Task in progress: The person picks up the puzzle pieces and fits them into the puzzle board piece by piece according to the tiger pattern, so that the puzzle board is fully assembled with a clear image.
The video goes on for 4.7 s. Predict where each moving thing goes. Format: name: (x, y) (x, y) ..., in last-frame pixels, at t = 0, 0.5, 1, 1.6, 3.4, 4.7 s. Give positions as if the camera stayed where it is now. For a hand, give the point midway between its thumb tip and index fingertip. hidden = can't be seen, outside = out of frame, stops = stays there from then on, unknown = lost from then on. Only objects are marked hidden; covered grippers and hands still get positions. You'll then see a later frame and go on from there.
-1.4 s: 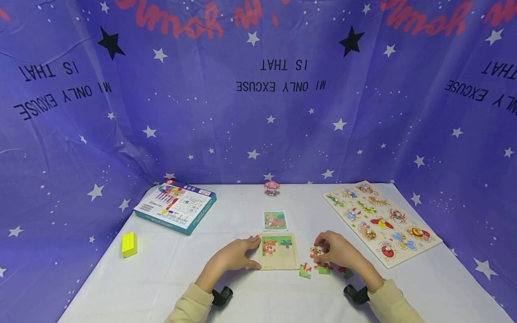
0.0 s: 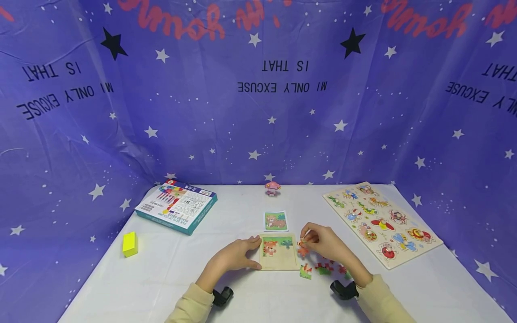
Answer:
orange tiger-body puzzle piece: (304, 250) (290, 252) (280, 252) stops
right hand: (302, 243) (287, 245) (277, 246) (276, 246) (273, 254) (280, 249)

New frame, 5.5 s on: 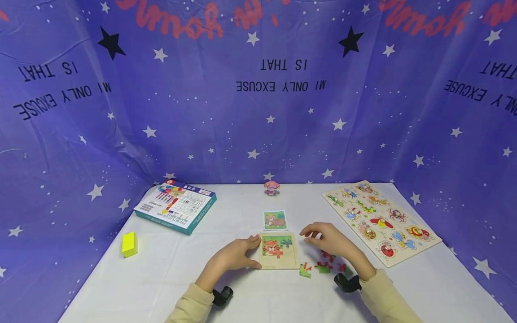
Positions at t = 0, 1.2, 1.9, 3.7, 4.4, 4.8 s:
orange and green edge puzzle piece: (328, 256) (328, 254) (327, 254) (305, 253) (290, 251) (286, 250)
right hand: (302, 240) (326, 256) (327, 258) (303, 249) (290, 249) (285, 247)

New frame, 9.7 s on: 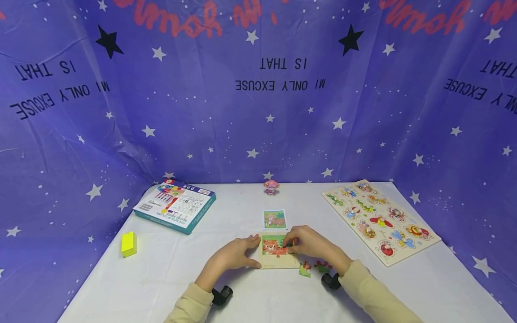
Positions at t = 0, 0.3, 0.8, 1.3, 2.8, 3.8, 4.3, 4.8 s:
green corner puzzle piece with tiger paws: (305, 269) (305, 269) (305, 269) (305, 269) (304, 270) (303, 270) (293, 267) (279, 261)
right hand: (284, 251) (287, 252) (300, 264) (304, 271) (304, 273) (300, 271) (290, 266) (276, 258)

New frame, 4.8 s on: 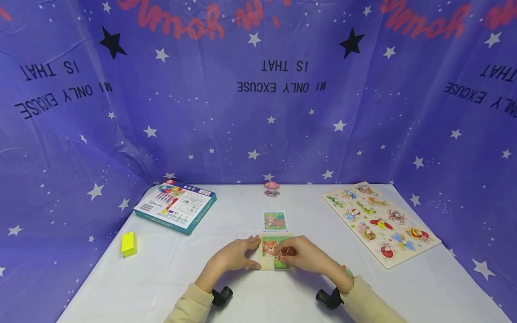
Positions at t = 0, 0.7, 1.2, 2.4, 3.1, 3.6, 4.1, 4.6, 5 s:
green corner puzzle piece with tiger paws: (279, 262) (268, 260) stops
right hand: (276, 259) (265, 257) (267, 257) (269, 255) (268, 256) (268, 256) (272, 254) (288, 260) (306, 264)

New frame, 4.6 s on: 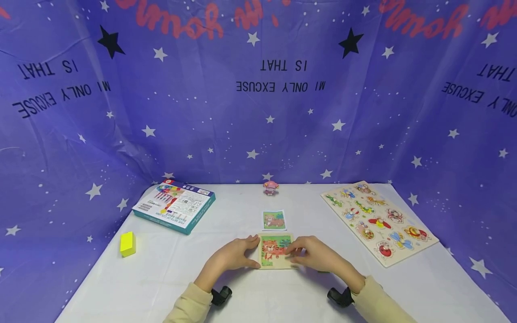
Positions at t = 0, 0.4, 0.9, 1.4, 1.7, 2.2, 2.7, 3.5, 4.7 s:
puzzle piece with tiger legs and grass: (321, 269) (321, 269) (321, 266) (321, 267) (321, 267) (321, 266) (319, 268) (297, 266) (278, 260)
right hand: (287, 260) (305, 263) (319, 268) (319, 269) (319, 268) (321, 269) (317, 267) (294, 264) (274, 259)

